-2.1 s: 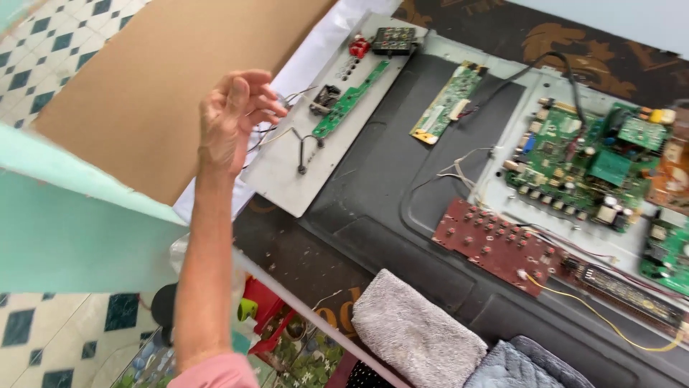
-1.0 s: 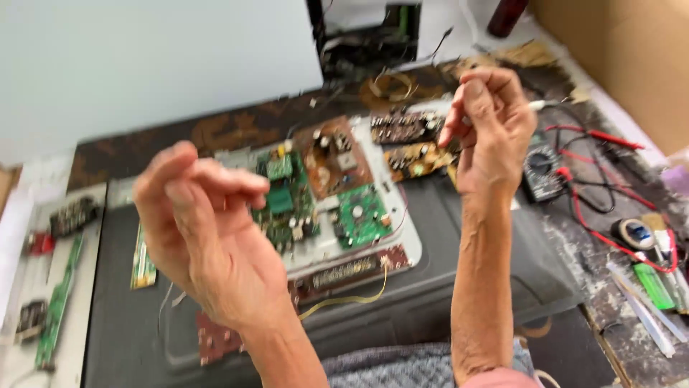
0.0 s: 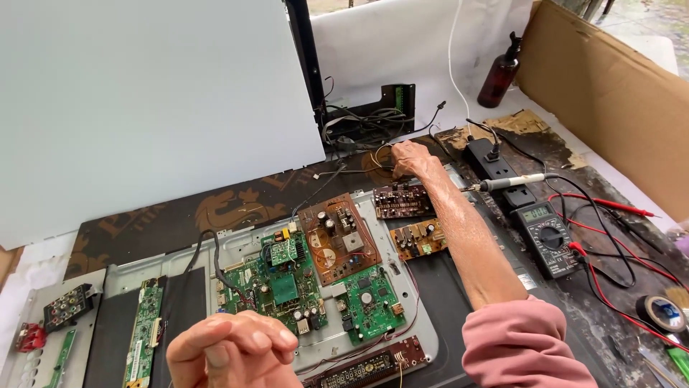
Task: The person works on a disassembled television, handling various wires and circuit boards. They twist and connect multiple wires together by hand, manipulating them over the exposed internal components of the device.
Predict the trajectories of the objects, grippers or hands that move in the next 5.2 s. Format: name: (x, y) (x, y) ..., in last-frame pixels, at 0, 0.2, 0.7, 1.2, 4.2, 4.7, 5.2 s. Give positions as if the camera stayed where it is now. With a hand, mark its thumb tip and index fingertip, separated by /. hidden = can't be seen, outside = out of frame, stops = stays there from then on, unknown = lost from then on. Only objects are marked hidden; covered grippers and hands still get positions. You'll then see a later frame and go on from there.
thin yellow wire with white connector: (378, 160) (380, 163) (386, 151) (319, 204) outside outside outside
left hand: (215, 345)/(218, 324) (219, 343)/(228, 324) (236, 325)/(244, 313) (347, 268)/(341, 231) outside outside outside
right hand: (396, 178)/(400, 169) (399, 173)/(403, 168) (417, 149)/(423, 148) (371, 194)/(370, 197) unknown

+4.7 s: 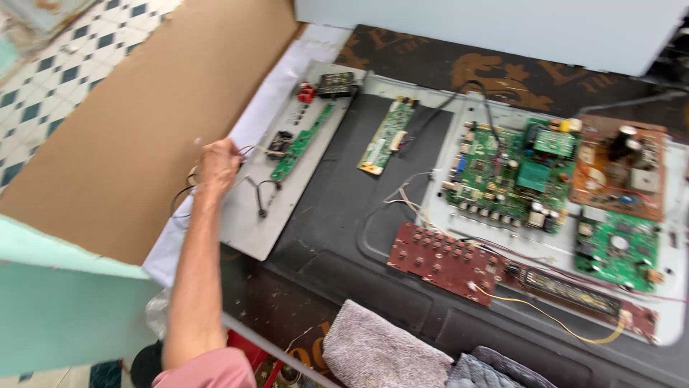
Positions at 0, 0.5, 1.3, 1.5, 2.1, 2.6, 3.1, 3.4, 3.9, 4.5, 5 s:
thin yellow wire with white connector: (210, 162) (235, 176) stops
left hand: (236, 158)/(235, 155) (255, 103)/(262, 85) (628, 141)/(644, 127) (620, 134)/(631, 121) (621, 130)/(624, 120) (613, 140)/(598, 123) (636, 146)/(624, 127) (634, 147)/(623, 135) (640, 142)/(627, 132) (645, 140)/(635, 132) (643, 134)/(642, 122)

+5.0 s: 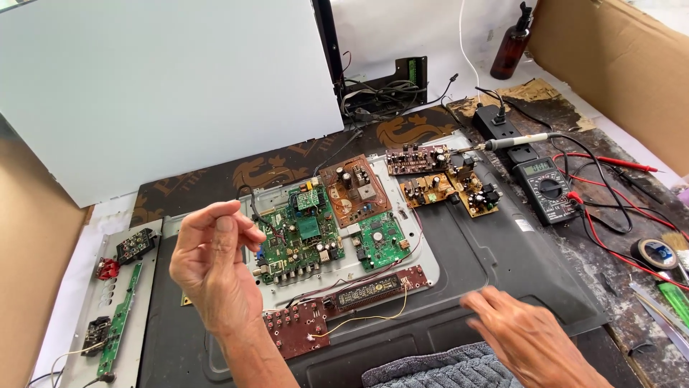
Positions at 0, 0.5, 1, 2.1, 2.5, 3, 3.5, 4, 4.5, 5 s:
bundle of white and yellow wires with dark leads: (244, 283) (244, 283) (244, 283) (244, 283) (244, 283) (254, 284) (250, 283) (244, 279) (243, 266) (252, 227)
left hand: (228, 218)/(233, 208) (227, 220)/(233, 211) (300, 208)/(300, 205) (289, 206)/(294, 207) (259, 211)/(266, 210) (212, 220)/(218, 215) (212, 219)/(219, 214) (191, 229)/(196, 222) (174, 239)/(182, 234) (311, 253)/(312, 255)
right hand: (474, 326)/(474, 317) (377, 176)/(372, 170) (412, 200)/(411, 203) (401, 220)/(402, 221) (341, 291)/(337, 282) (311, 300)/(314, 292) (308, 300)/(316, 295) (307, 289)/(312, 289) (308, 278)/(306, 275) (311, 257)/(315, 263)

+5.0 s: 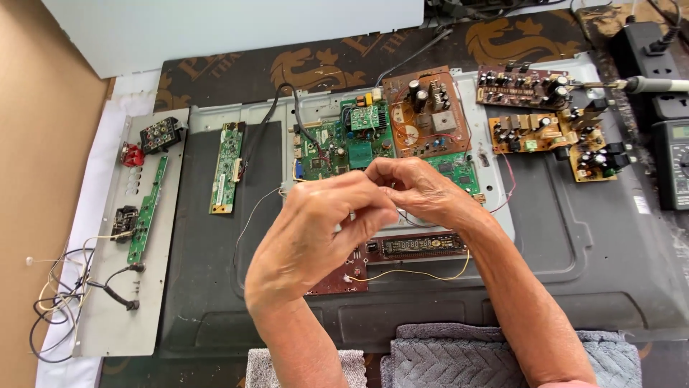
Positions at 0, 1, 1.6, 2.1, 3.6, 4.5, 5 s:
bundle of white and yellow wires with dark leads: (377, 199) (311, 251) (419, 136) (435, 145) (468, 141) (407, 109) (428, 120)
left hand: (389, 203)/(386, 205) (130, 216)/(166, 197) (435, 179)/(404, 177) (408, 155)/(405, 159) (431, 153)/(421, 144) (386, 113)/(388, 113) (403, 119)/(408, 110)
right hand: (367, 193)/(368, 200) (355, 233)/(353, 237) (421, 166)/(418, 166) (439, 181)/(436, 178) (427, 162)/(429, 161) (456, 138)/(455, 134) (445, 144)/(446, 139)

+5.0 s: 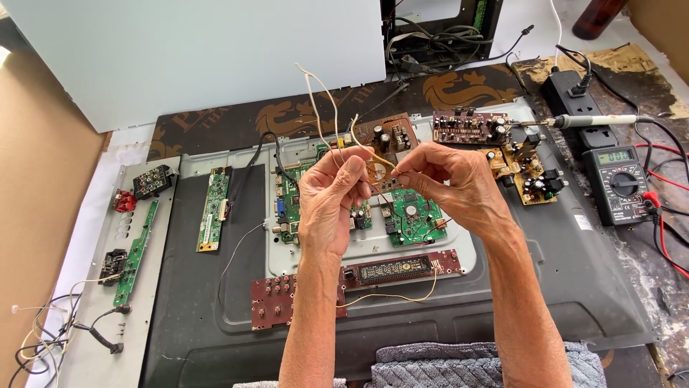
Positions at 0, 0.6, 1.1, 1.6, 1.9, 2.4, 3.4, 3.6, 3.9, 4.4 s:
bundle of white and yellow wires with dark leads: (355, 160) (370, 177) (396, 172) (389, 173) (386, 176) (386, 173) (377, 172) (385, 174) (394, 178) (396, 180)
left hand: (359, 158)/(365, 151) (380, 173)/(376, 170) (414, 197)/(405, 193) (407, 185)/(402, 186) (407, 188)/(401, 187) (401, 188)/(395, 189) (396, 183)/(391, 185) (396, 181)/(393, 182) (407, 190)/(402, 190) (406, 193)/(406, 190)
right hand: (396, 177)/(396, 173) (401, 175)/(399, 163) (412, 164)/(419, 156) (417, 164)/(423, 140) (409, 159)/(410, 145) (400, 163)/(401, 155) (431, 152)/(428, 160) (418, 155)/(412, 153) (401, 164)/(402, 165) (404, 156)/(410, 171)

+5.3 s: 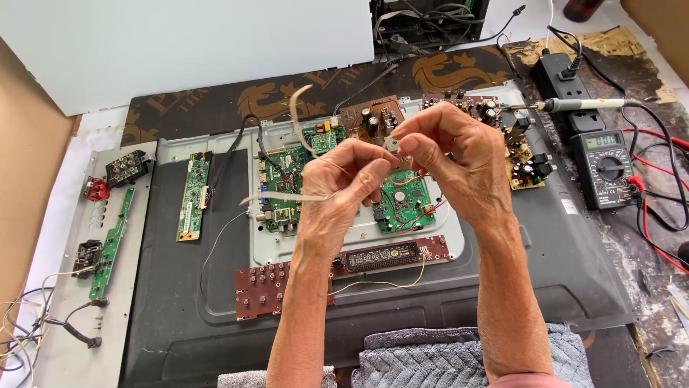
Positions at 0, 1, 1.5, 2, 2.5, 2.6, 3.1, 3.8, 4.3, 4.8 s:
bundle of white and yellow wires with dark leads: (382, 162) (375, 161) (369, 162) (370, 165) (370, 159) (371, 158) (370, 161) (343, 183) (337, 174) (328, 194)
left hand: (391, 165)/(396, 160) (370, 162)/(369, 154) (359, 172)/(366, 149) (366, 164)/(367, 148) (355, 151)/(367, 147) (346, 147)/(360, 145) (325, 145)/(347, 139) (356, 195)/(339, 181) (340, 171)/(330, 185) (258, 204)/(261, 213)
right hand: (397, 138)/(400, 140) (383, 158)/(384, 158) (380, 153)/(381, 156) (378, 155)/(378, 152) (374, 167)/(374, 162) (379, 161)/(379, 158) (394, 140)/(399, 141) (339, 190)/(343, 191) (338, 186)/(339, 182) (376, 160)/(376, 150)

